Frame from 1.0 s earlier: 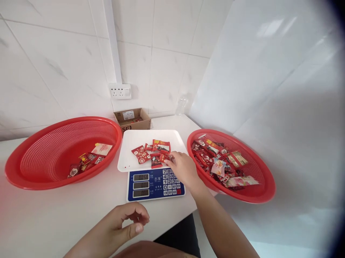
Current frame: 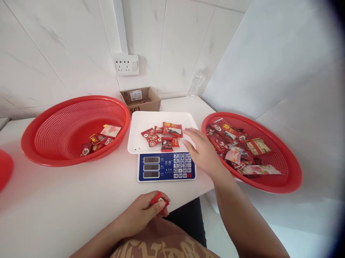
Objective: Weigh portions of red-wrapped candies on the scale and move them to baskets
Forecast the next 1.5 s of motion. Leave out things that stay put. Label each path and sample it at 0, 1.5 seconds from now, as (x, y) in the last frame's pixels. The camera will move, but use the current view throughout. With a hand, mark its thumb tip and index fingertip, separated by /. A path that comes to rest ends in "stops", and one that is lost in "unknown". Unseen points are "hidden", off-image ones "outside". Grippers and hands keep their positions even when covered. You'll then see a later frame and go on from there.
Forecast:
small red candy: (159, 200) (166, 208)
left hand: (166, 200)/(170, 205) (172, 224)/(169, 223)
right hand: (184, 142)/(179, 134) (166, 217)/(161, 205)

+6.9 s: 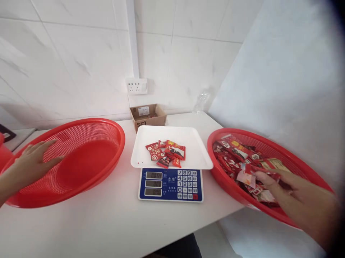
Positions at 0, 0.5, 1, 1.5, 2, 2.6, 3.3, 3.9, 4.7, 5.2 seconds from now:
bunch of red candies with a red-and-yellow packet: (174, 150) (174, 150) (169, 148) (173, 134) (121, 131) (97, 162) (97, 162) (97, 162) hidden hidden
bunch of small red and orange candies: (162, 156) (162, 156) (162, 156) (162, 156) (162, 156) (166, 158) (174, 155) (167, 151) (101, 163) hidden
left hand: (63, 152)/(57, 139) (157, 159)/(157, 144) (166, 146)/(165, 142) (168, 142)/(173, 130) (121, 130)/(124, 124) (149, 155)/(165, 148) (172, 163)/(174, 146) (169, 143)/(171, 143) (112, 169)/(111, 148) unknown
right hand: (252, 174)/(255, 175) (190, 162)/(188, 148) (173, 151)/(170, 142) (174, 139)/(177, 128) (171, 152)/(169, 139) (180, 160)/(171, 152) (178, 156)/(172, 148) (176, 145)/(174, 139) (207, 171)/(202, 161) (255, 171)/(247, 162)

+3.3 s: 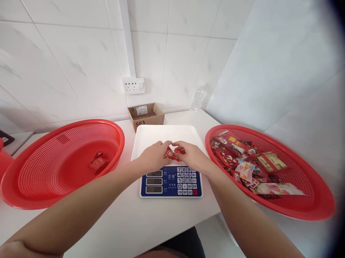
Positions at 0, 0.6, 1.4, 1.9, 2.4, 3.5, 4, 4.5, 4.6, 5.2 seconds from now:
bunch of small red and orange candies: (173, 152) (166, 149) (101, 163) hidden hidden hidden hidden hidden hidden hidden
left hand: (172, 160)/(173, 143) (167, 141)/(170, 141) (112, 168)/(110, 148) unknown
right hand: (177, 154)/(171, 145) (174, 142)/(172, 136) (205, 167)/(201, 156) (251, 164)/(244, 157) (230, 164)/(219, 149) (230, 177)/(220, 160) (225, 176)/(219, 167) unknown

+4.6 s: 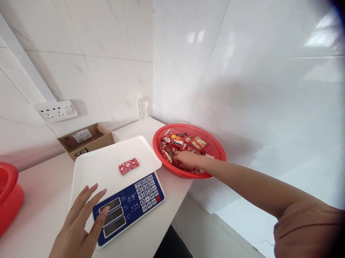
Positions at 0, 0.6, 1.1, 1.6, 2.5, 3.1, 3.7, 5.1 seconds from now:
bunch of red candies with a heart-print packet: hidden hidden (181, 146) (108, 170) (132, 160) (134, 163) (132, 162) (133, 158)
slim red candy with white label: hidden hidden hidden hidden (101, 169) hidden hidden (114, 169)
left hand: (102, 208)/(105, 190) (108, 210)/(110, 190) (123, 197)/(124, 181) (95, 162)/(108, 158) (99, 172)/(101, 161) (124, 177)/(124, 169) (126, 178)/(127, 164) (106, 176)/(111, 177)
right hand: (181, 165)/(177, 167) (182, 172)/(173, 171) (174, 144)/(172, 141) (103, 163)/(106, 160) (122, 158)/(129, 161) (126, 161)/(132, 164) (123, 155)/(130, 159) (122, 154)/(129, 159)

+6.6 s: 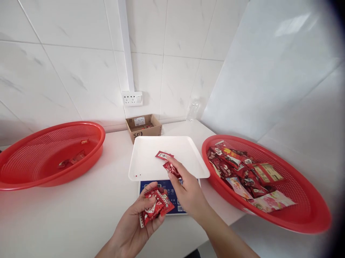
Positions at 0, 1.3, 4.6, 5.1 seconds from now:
bunch of red candies with a heart-print packet: (155, 204) (150, 209) hidden (121, 235)
red packet with yellow lettering: hidden hidden (179, 163) (172, 166)
right hand: (170, 173)/(164, 159) (173, 158)/(172, 152) (184, 166)/(178, 152) (175, 172)/(168, 165)

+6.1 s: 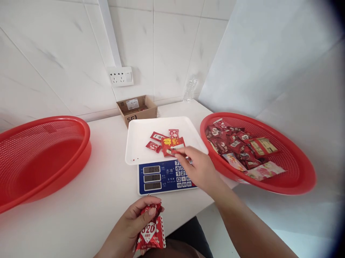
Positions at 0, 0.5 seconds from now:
left hand: (159, 205)/(159, 201) (159, 216)/(164, 209)
right hand: (176, 160)/(172, 161) (171, 196)/(162, 188)

